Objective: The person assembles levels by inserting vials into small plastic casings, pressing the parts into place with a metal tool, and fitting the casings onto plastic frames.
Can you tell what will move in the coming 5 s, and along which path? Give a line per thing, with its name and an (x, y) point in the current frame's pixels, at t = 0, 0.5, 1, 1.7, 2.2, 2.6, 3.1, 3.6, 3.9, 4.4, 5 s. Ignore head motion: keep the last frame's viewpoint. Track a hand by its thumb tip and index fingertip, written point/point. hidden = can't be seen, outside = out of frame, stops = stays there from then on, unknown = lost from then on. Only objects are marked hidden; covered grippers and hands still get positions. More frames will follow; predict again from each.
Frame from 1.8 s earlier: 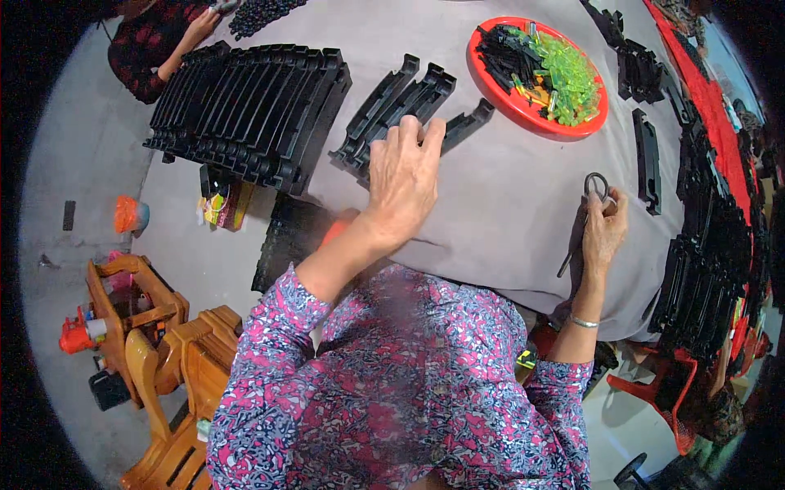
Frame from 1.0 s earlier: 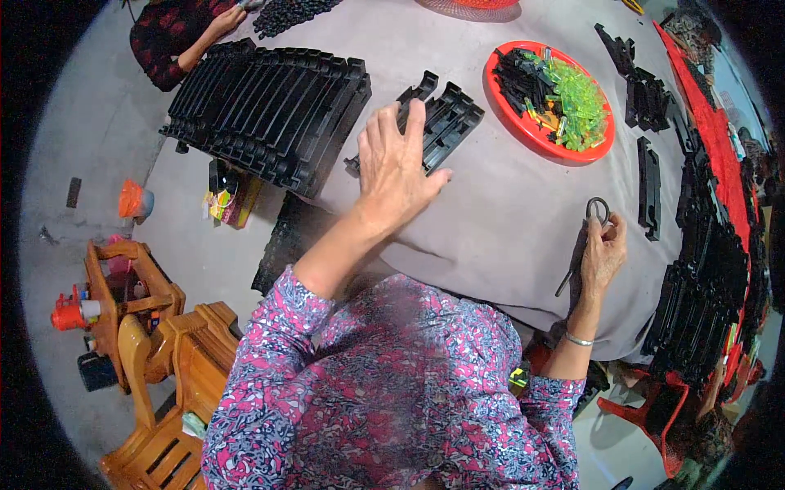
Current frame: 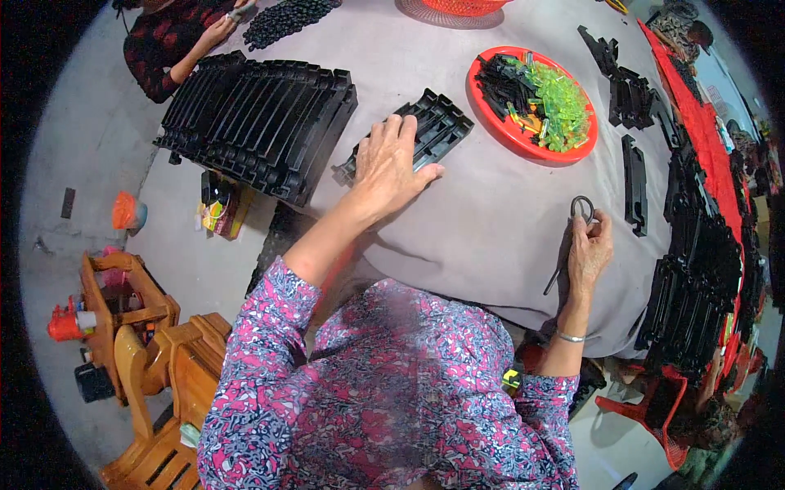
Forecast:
bunch of black plastic level frames: (408, 138) (406, 141) (408, 141) (403, 148) (397, 150) (383, 156) (383, 148) (409, 146) (406, 138) (410, 143) (294, 72)
left hand: (439, 170)/(410, 118) (434, 176)/(411, 121) (439, 174)/(415, 120) (432, 184)/(409, 135) (391, 181)/(386, 145) (374, 171)/(381, 147) (374, 164)/(378, 140) (419, 178)/(402, 128) (434, 176)/(411, 111) (438, 170)/(421, 119) (326, 91)/(297, 58)
right hand: (578, 216)/(591, 211) (522, 151)/(520, 139) (444, 107)/(450, 100) (426, 105)/(441, 94) (420, 101)/(421, 102) (407, 95)/(412, 98) (405, 93)/(409, 97) (561, 142)/(557, 134) (598, 209)/(596, 202) (596, 219)/(594, 212) (592, 218)/(593, 207)

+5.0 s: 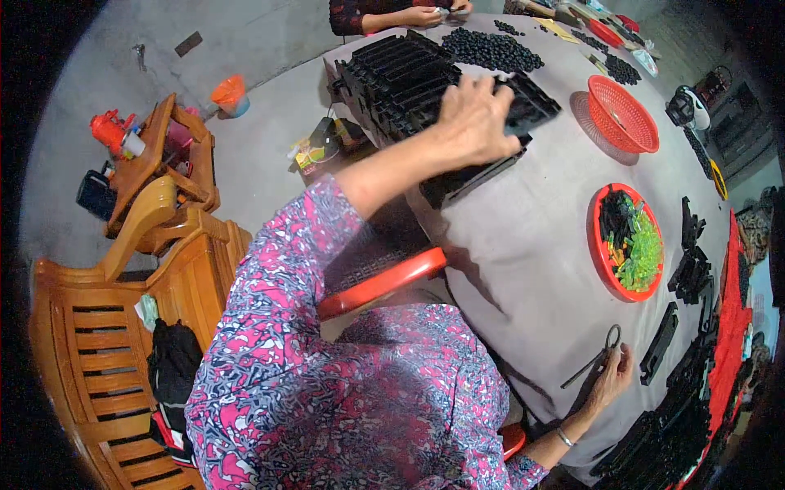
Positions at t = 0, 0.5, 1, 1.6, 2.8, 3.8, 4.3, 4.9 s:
bunch of black plastic level frames: (497, 108) (444, 88) (442, 86) (440, 84) (445, 82) hidden hidden hidden
left hand: (510, 139)/(503, 99) (457, 108)/(448, 72) (451, 107)/(445, 74) (447, 106)/(440, 75) (458, 110)/(451, 68) (538, 326)/(550, 318) (538, 323)/(550, 317) (540, 333)/(552, 326)
right hand: (616, 351)/(620, 344) (614, 349)/(617, 344) (613, 352)/(615, 346) (611, 352)/(615, 346) (611, 357)/(615, 352) (598, 343)/(604, 340) (599, 344)/(605, 341) (645, 319)/(657, 319)

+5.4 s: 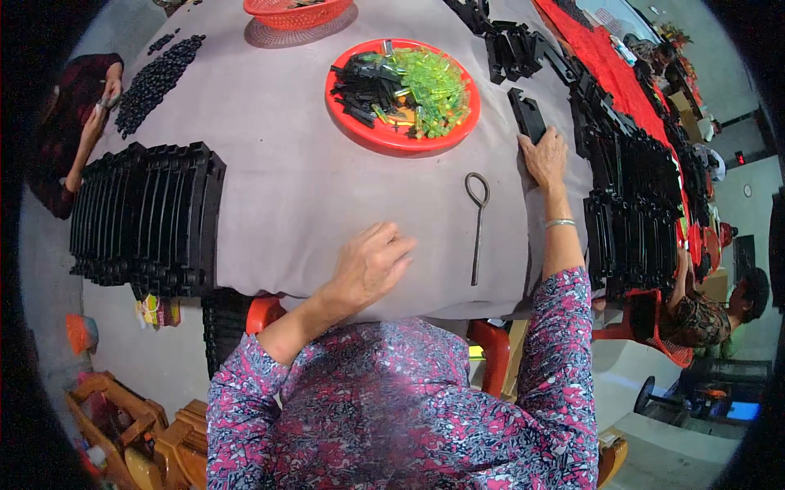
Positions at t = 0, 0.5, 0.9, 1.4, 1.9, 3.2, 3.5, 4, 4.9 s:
black plastic level frame: (531, 129) (400, 189) (383, 219) (391, 237) (392, 238) (400, 254) stops
black plastic level frame: (538, 125) (414, 172) (442, 176) (511, 142) (509, 154) stops
green level vial: hidden hidden hidden hidden hidden (420, 180) (404, 255) (394, 256) (397, 252)
left hand: (404, 261)/(407, 245) (393, 230)/(388, 204) (356, 205)/(350, 189) (351, 241)/(362, 211) (349, 243)/(362, 217) (379, 267)/(384, 241) (384, 272)/(386, 247) (387, 270)/(386, 246) (392, 252)/(386, 246)
right hand: (517, 139)/(546, 133) (429, 223)/(443, 166) (439, 199)/(446, 159) (500, 157)/(521, 136) (426, 257)/(426, 229) (437, 176)/(428, 163) (429, 260)/(417, 246) (420, 258)/(404, 246) (414, 245)/(408, 237)

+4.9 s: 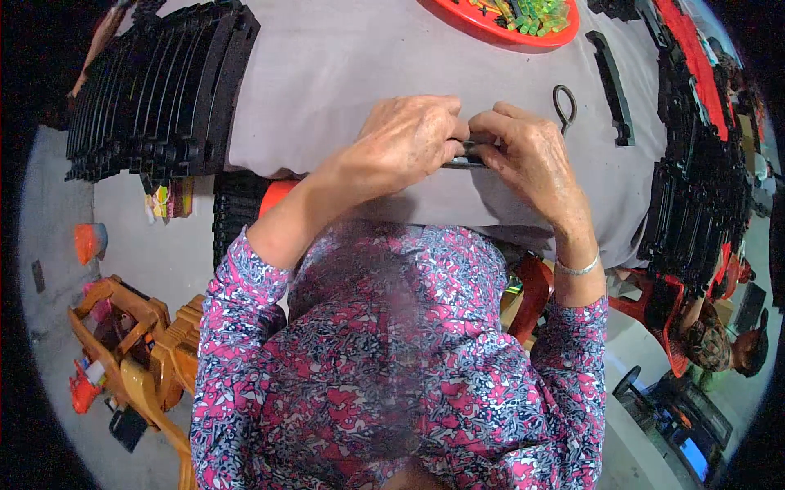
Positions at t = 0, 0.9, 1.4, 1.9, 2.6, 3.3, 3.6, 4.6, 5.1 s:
green level vial: (471, 146) (467, 149) (465, 151) (469, 157) (470, 154) (468, 156) (468, 156) (472, 164) hidden
small black plastic casing: hidden hidden hidden hidden outside (453, 96) (467, 115) (474, 157) (475, 162)
left hand: (459, 146)/(452, 139) (436, 159)/(454, 129) (429, 170)/(442, 140) (436, 174)/(453, 148) (432, 170)/(452, 145) (444, 95)/(449, 70) (449, 114)/(462, 103) (439, 168)/(450, 143) (449, 177)/(453, 150)
right hand: (487, 146)/(481, 134) (459, 178)/(458, 162) (537, 69)/(535, 61) outside outside (467, 92)/(457, 66) (483, 104)/(466, 104) (496, 163)/(496, 161) (495, 162)/(498, 161)

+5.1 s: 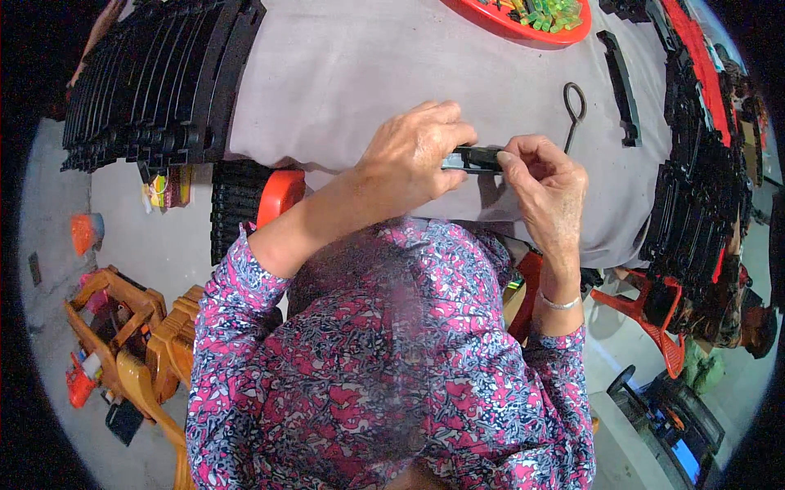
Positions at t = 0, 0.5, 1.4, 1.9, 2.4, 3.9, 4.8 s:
black plastic level frame: (481, 160) (480, 161) (487, 160) (489, 160) (489, 157) (480, 155) (499, 155)
small black plastic casing: (485, 156) (484, 157) (484, 157) (486, 157) (488, 155) (474, 154) (504, 155)
left hand: (458, 170)/(464, 143) (452, 174)/(467, 138) (437, 175)/(462, 159) (439, 173)/(468, 160) (436, 172)/(468, 158) (434, 171)/(458, 156) (460, 179)/(486, 166)
right hand: (505, 157)/(508, 156) (506, 155)/(512, 154) (507, 154)/(515, 152) (508, 154)/(517, 152) (487, 177)/(506, 154) (482, 179)/(477, 162) (562, 121)/(576, 117)

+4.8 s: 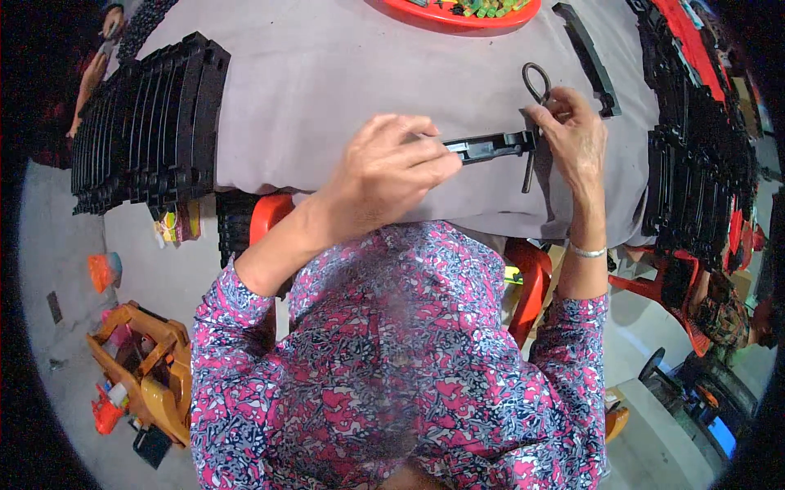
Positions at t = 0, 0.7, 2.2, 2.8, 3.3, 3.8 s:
metal rod tool with loop handle: (536, 127) (570, 123) (551, 136) (545, 132) (536, 136) (569, 119)
left hand: (429, 181)/(449, 163) (441, 183)/(464, 159) (440, 200)/(469, 170) (437, 196)/(465, 169) (441, 184)/(467, 163) (427, 171)/(445, 154)
right hand: (532, 104)/(548, 98) (570, 102)/(565, 94) (597, 100)/(573, 147) (596, 103)/(570, 143) (597, 103)/(568, 136) (562, 104)/(547, 109)

